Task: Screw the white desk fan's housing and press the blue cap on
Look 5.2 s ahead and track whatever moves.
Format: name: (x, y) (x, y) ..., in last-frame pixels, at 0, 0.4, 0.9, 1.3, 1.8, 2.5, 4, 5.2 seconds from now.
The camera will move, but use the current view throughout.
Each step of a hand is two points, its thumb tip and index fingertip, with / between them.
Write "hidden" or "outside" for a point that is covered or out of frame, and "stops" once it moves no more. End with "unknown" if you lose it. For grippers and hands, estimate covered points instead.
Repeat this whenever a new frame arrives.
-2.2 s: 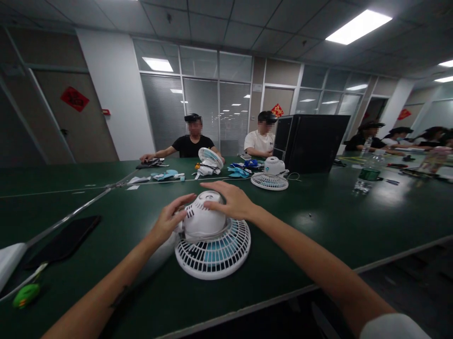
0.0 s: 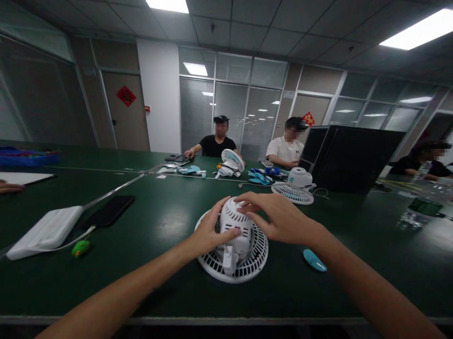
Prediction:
blue-handled screwdriver: (276, 230) (276, 230) (278, 200) (256, 181) (255, 184) (256, 182) stops
left hand: (239, 231)/(232, 198) (238, 232)/(233, 197) (239, 232)/(242, 213) (241, 231)/(242, 212) (240, 231)/(242, 213) (241, 231)/(241, 214) (248, 205)/(246, 211) (244, 206)/(248, 208)
right hand: (248, 216)/(233, 204) (268, 214)/(269, 210) (272, 197)/(274, 200) (256, 170)/(253, 166) (253, 176)/(251, 172) (251, 173)/(252, 172) (247, 174)/(244, 160) (245, 174)/(245, 158)

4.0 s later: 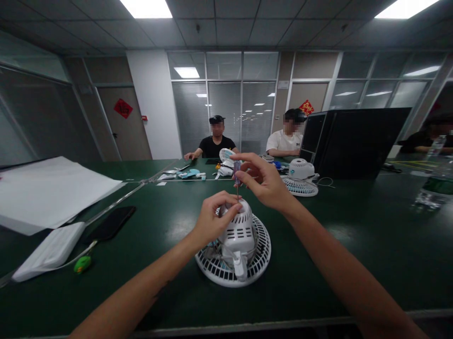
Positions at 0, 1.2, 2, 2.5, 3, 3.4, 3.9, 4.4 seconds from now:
left hand: (241, 205)/(240, 211) (237, 206)/(242, 208) (237, 213)/(240, 216) stops
right hand: (234, 174)/(230, 159) (233, 173)/(232, 157) (238, 171)/(233, 157) (236, 172)/(236, 160) (236, 171)/(238, 159) (239, 170)/(239, 161) (238, 170)/(237, 154) (238, 169)/(237, 154)

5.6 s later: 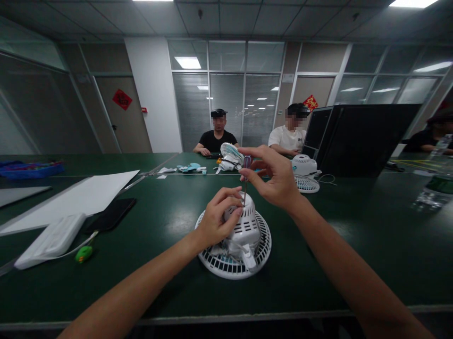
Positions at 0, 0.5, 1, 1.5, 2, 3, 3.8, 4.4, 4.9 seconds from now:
blue-handled screwdriver: (246, 175) (245, 174) (245, 174) (249, 173) (248, 175) (252, 179) (251, 178) (281, 203) (286, 232)
left hand: (239, 209)/(244, 211) (239, 209)/(243, 210) (239, 209)/(243, 208) (240, 207)/(246, 199) (244, 204)/(246, 204) (243, 213)/(243, 211) (242, 212)/(243, 211) (243, 213)/(243, 200) (243, 214)/(235, 188)
right hand: (240, 172)/(235, 153) (240, 168)/(239, 150) (239, 169)/(237, 150) (240, 165)/(237, 152) (247, 162)/(237, 149) (245, 164)/(250, 155) (247, 164)/(255, 157) (277, 190)/(279, 188) (290, 218)/(293, 211)

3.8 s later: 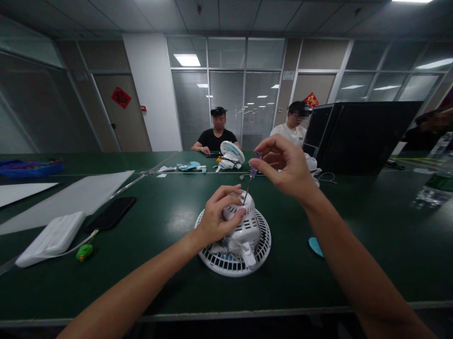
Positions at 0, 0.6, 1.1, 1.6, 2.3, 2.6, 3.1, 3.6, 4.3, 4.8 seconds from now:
round blue cap: (316, 247) (316, 247) (316, 247) (312, 241) (222, 192) (221, 196) (225, 190) (218, 196) (219, 195) (215, 199)
blue-handled screwdriver: (252, 175) (282, 201) (286, 229) stops
left hand: (243, 210)/(243, 209) (243, 211)/(243, 198) (243, 212)/(235, 186) (242, 213)/(238, 190) (241, 214)/(230, 181) stops
right hand: (247, 162)/(255, 155) (277, 188)/(279, 186) (290, 216)/(293, 209) (311, 242)/(301, 228) (239, 205)/(231, 189) (239, 207)/(228, 194) (243, 202)/(228, 189) (242, 206)/(228, 194) stops

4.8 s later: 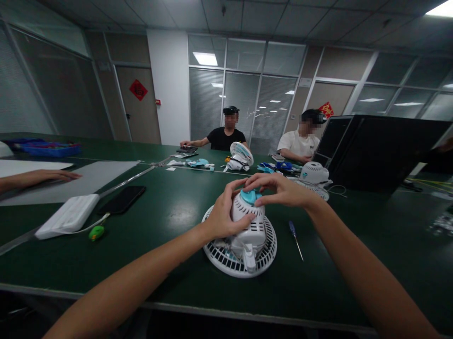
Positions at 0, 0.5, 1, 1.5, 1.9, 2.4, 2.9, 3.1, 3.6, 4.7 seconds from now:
left hand: (254, 217)/(247, 181) (255, 217)/(247, 182) (255, 216)/(248, 182) (255, 217)/(250, 181) (259, 202)/(250, 196) (260, 198)/(259, 193) (258, 198)/(264, 196) (258, 197)/(262, 198) (263, 205)/(258, 189) (261, 203)/(263, 186)
right hand: (254, 207)/(242, 195) (254, 207)/(242, 195) (253, 209)/(241, 197) (245, 209)/(246, 198) (256, 207)/(254, 188) (248, 219)/(254, 194) (248, 219)/(254, 194) (248, 220)/(253, 195) (249, 218)/(252, 194) (250, 217)/(251, 192)

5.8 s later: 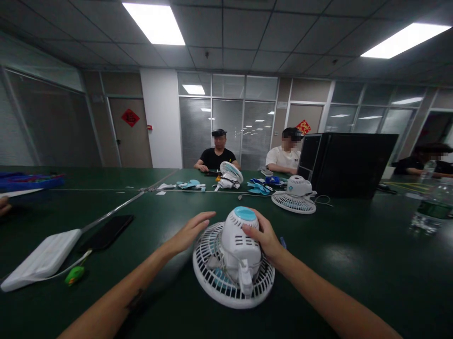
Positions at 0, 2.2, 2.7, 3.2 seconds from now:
white desk fan: (236, 257) hidden (339, 248) (325, 244)
round blue cap: (245, 214) hidden (343, 214) (329, 209)
left hand: (212, 220)/(218, 214) (209, 240)/(209, 231) stops

